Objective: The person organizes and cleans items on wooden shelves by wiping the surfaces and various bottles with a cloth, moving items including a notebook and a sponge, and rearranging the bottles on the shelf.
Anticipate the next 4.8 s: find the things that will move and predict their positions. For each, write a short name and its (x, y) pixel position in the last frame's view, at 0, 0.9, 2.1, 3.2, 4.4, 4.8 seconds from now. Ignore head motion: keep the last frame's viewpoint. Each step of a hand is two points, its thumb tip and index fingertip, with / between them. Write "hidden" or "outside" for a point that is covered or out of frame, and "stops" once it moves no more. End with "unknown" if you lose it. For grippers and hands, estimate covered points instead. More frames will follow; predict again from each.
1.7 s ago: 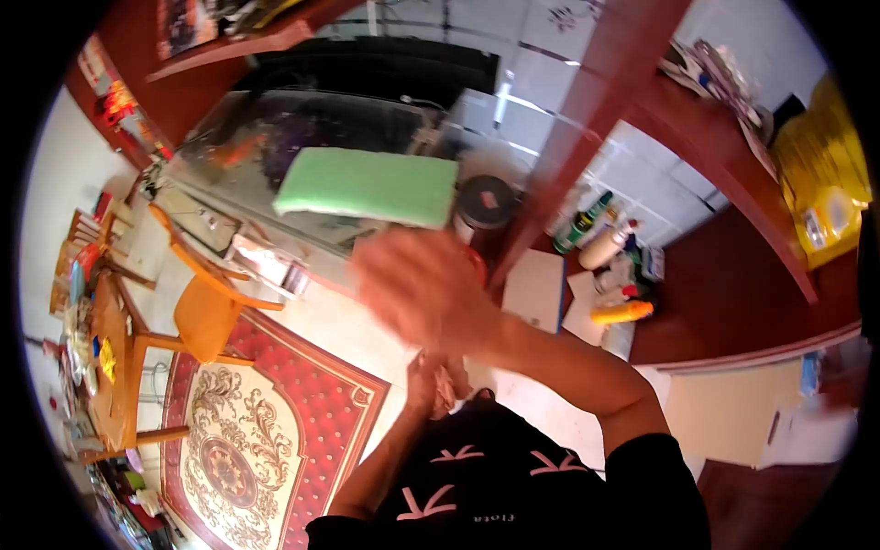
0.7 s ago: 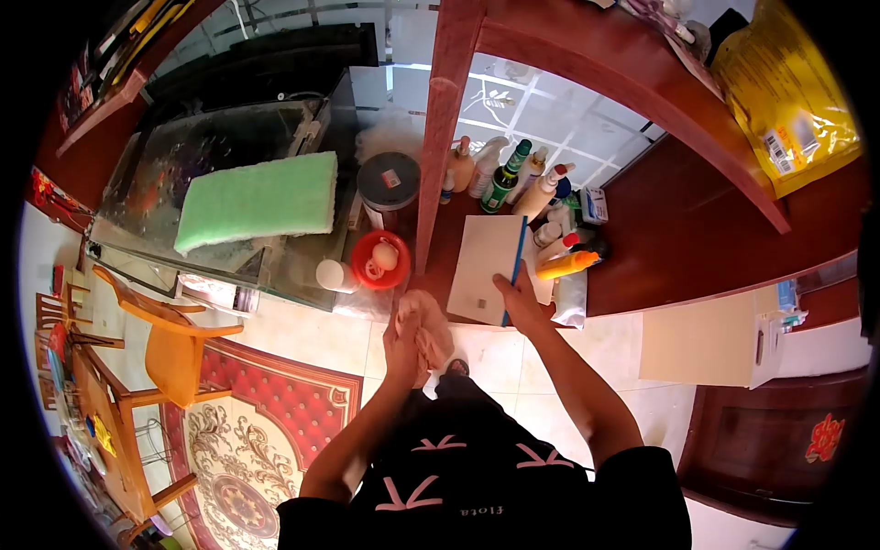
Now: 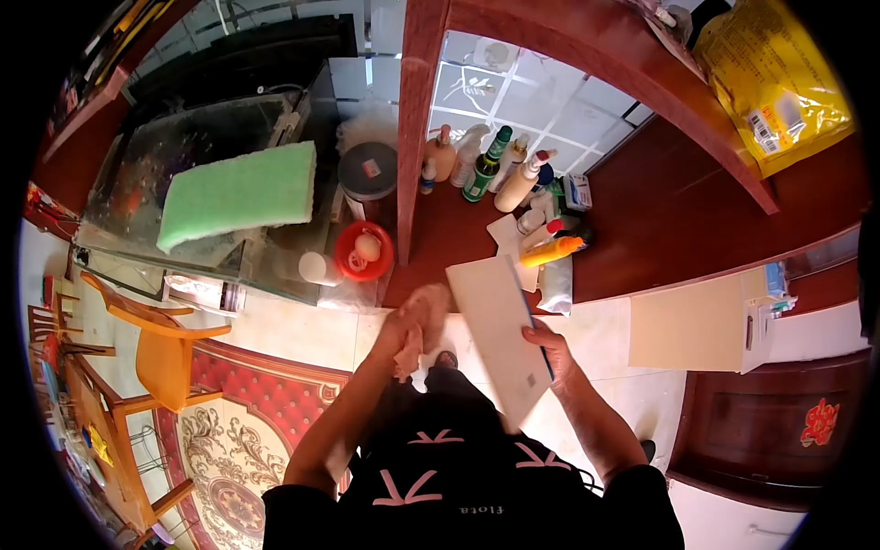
pink cloth: (424, 324) (318, 404) (374, 362) (468, 308) (430, 316) (453, 341)
notebook with blue stripe: (499, 337) (373, 296) (246, 179) stops
small white spray bottle with blue and yellow label: (428, 176) hidden (435, 178) (485, 269) (456, 264) (460, 265)
left hand: (414, 304)/(431, 301) (280, 397)/(298, 347) (326, 345)/(366, 323) (456, 277)/(463, 261) (406, 270)/(417, 249) (451, 297)/(429, 251)
right hand: (525, 331)/(495, 317) (453, 329)/(434, 305) (432, 177)/(442, 166) (482, 283)/(486, 266) (499, 241)/(473, 225) (479, 257)/(447, 236)

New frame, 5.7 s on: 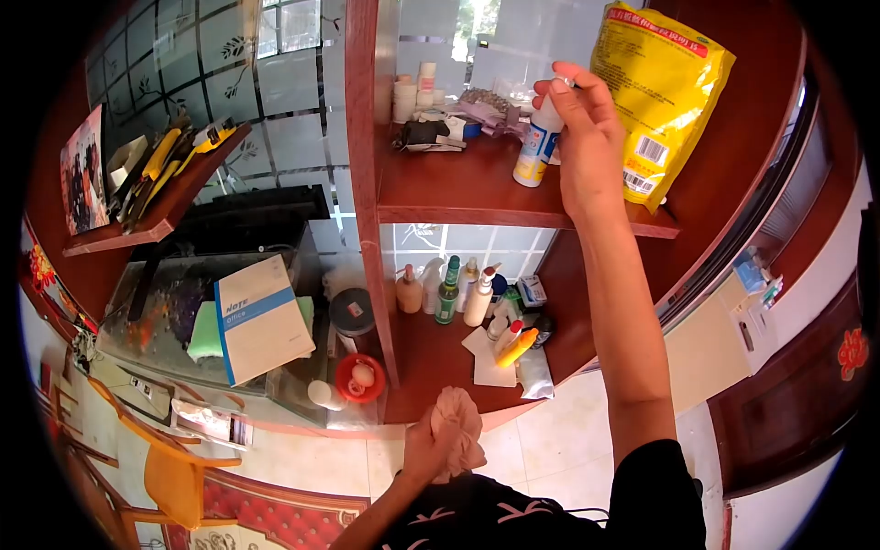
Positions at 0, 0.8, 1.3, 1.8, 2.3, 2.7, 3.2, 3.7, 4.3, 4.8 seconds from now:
pink cloth: (457, 430) (435, 429) (406, 443) (428, 380) (425, 424) (415, 400) (406, 395) (419, 394) (410, 367) (399, 367)
peach pump bottle: (408, 291) (408, 291) (411, 302) (441, 354) (437, 396) (438, 366) (429, 367) (440, 335) (433, 358) (440, 410)
left hand: (452, 419)/(449, 407) (430, 418)/(424, 404) (386, 431)/(396, 423) (450, 406)/(435, 365) (412, 375)/(445, 363) (431, 395)/(400, 367) (426, 384)/(411, 349) (463, 421)/(413, 380) (424, 374)/(394, 332) (397, 373)/(396, 337)
right hand: (557, 83)/(554, 66) (427, 283)/(425, 272) (404, 290)/(412, 283) (448, 326)/(441, 322) (436, 358)/(424, 354) (471, 343)/(442, 330) (444, 351)/(425, 326) (432, 356)/(449, 312) (442, 372)/(432, 334) (452, 386)/(407, 371)

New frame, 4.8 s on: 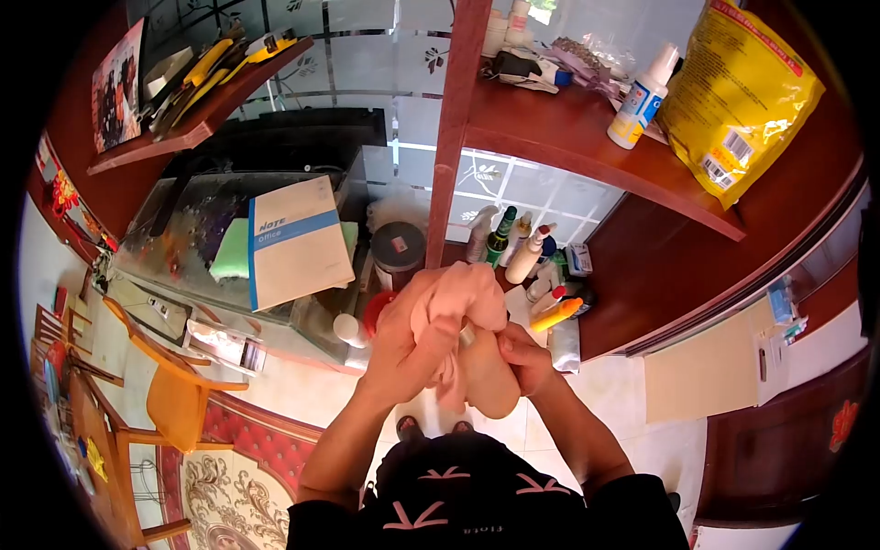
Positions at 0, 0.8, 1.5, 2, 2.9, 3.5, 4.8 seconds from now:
pink cloth: (457, 313) (455, 325) (463, 417) (408, 413) (426, 415) (443, 413) (507, 358)
peach pump bottle: (485, 368) (509, 298) (472, 365) (423, 343) (415, 344) stops
green glass bottle: (499, 238) (499, 238) (499, 238) (499, 238) (499, 238) (487, 260) (587, 326)
left hand: (455, 320)/(457, 279) (469, 341)/(447, 298) (444, 364)/(466, 371) (380, 386)/(401, 390) (398, 388)/(424, 390) (405, 403)/(442, 388) (513, 363)/(495, 340)
right hand: (503, 344)/(453, 318) (526, 316)/(530, 263) (467, 394)/(471, 330) (412, 358)/(423, 328) (484, 291)/(500, 270) (482, 262)/(503, 253) (545, 305)/(510, 303)

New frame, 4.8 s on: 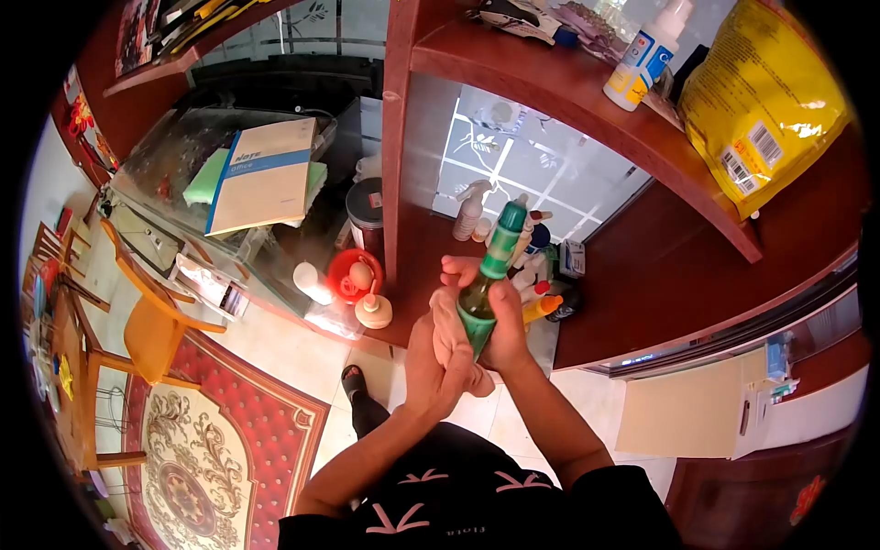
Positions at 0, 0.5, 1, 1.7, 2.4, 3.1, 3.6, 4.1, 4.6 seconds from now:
pink cloth: (455, 341) (497, 307) (469, 313) (461, 343) (505, 315) (464, 380) (443, 386) (448, 399) (425, 395)
green glass bottle: (487, 282) (511, 278) (493, 390) (551, 296) (524, 320) (521, 320) (563, 333) (452, 311) (408, 296)
left hand: (460, 347)/(447, 317) (536, 322)/(484, 260) (481, 298)/(473, 257) (434, 350)/(441, 321) (546, 364)/(508, 300) (454, 346)/(465, 360) (437, 370)/(442, 379) (446, 380)/(450, 389) (420, 377)/(427, 384)
right hand: (503, 285)/(466, 275) (478, 315)/(473, 267) (478, 332)/(444, 321) (584, 277)/(538, 273) (541, 283)/(534, 288) (525, 285)/(534, 308) (574, 300)/(574, 316) (437, 286)/(447, 302) (386, 275)/(400, 280)

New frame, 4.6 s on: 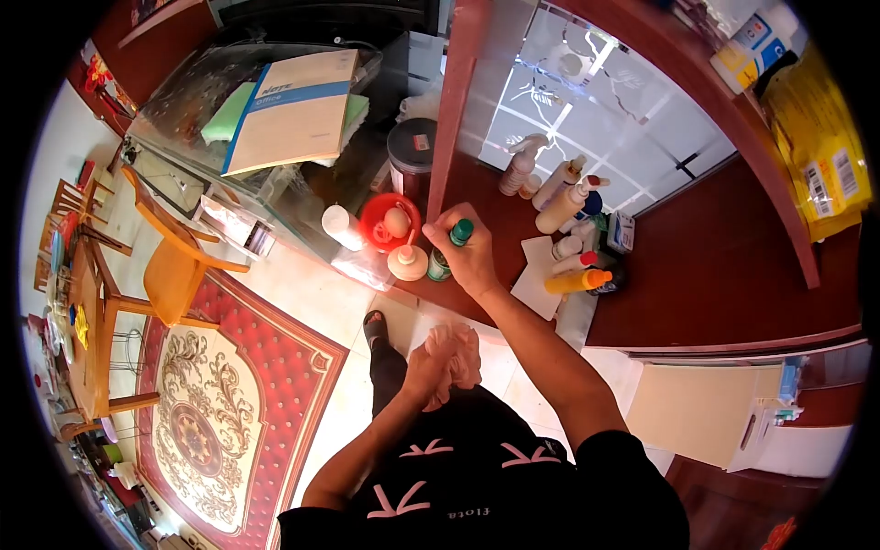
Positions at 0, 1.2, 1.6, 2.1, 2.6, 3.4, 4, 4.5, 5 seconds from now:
pink cloth: (452, 359) (464, 357) (553, 294) (526, 345) (556, 307) (523, 335) (585, 274) (541, 320) (559, 299)
pink trigger spray bottle: (520, 165) (515, 185) (585, 273) (589, 309) (593, 273) (594, 275) (604, 254) (615, 265) (606, 263)
left hand: (450, 340)/(456, 347) (450, 346)/(465, 356) (575, 352)/(567, 279) (541, 281)/(569, 288) (583, 332)/(570, 275) (529, 295)/(536, 276) (606, 312)/(586, 249) (542, 325)/(531, 287) (565, 311)/(556, 245)
right hand: (427, 227)/(442, 234) (523, 168)/(533, 170) (597, 245)/(591, 240) (637, 258)/(602, 255) (620, 266)/(565, 249) (631, 270)/(603, 219) (614, 252)/(592, 217) (616, 277)/(619, 222) (525, 343)/(547, 282)

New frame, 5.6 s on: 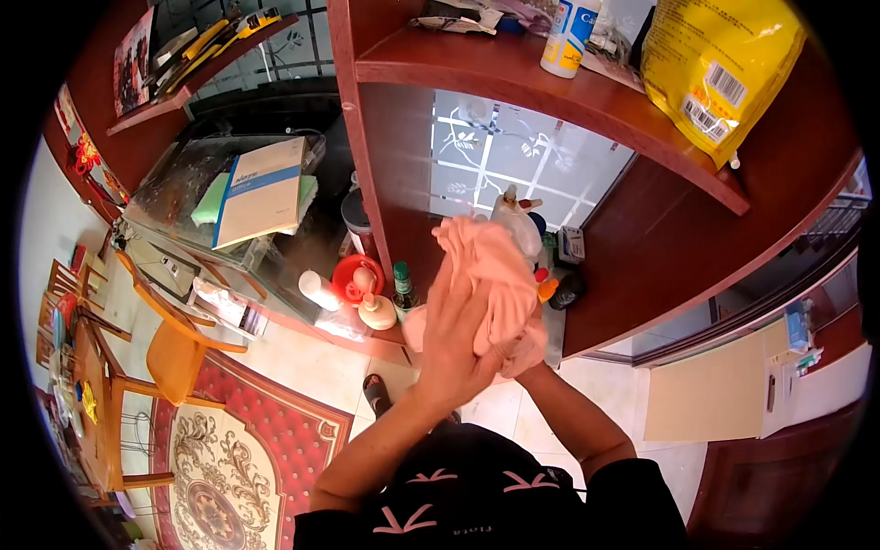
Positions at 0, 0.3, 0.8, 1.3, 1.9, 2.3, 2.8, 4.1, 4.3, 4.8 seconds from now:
pink cloth: (492, 282) (461, 336) (481, 336) (499, 319) (494, 291) (445, 388) (426, 395) (398, 392) (416, 393) (482, 306)
pink trigger spray bottle: (506, 261) (532, 274) (523, 296) (543, 278) (512, 264) (486, 302) (428, 316) stops
small jar with white lid: (479, 226) (479, 226) (479, 226) (479, 226) (479, 226) (479, 226) (479, 226) (471, 227) (462, 240) (513, 306)
left hand: (495, 329)/(477, 281) (472, 359)/(452, 310) (488, 314)/(481, 297) (517, 347)/(493, 295) (513, 324)/(493, 280) (452, 387)/(443, 369) (434, 392)/(423, 375) (408, 388)/(399, 375) (422, 395)/(415, 376) (498, 336)/(469, 285)
right hand: (502, 287)/(497, 259) (577, 245)/(538, 235) (537, 260)/(507, 257) (560, 240)/(541, 227) (518, 253)/(498, 245) (475, 283)/(476, 270) (423, 320)/(427, 300) (471, 233)/(472, 227) (468, 244)/(473, 234) (506, 325)/(517, 283)

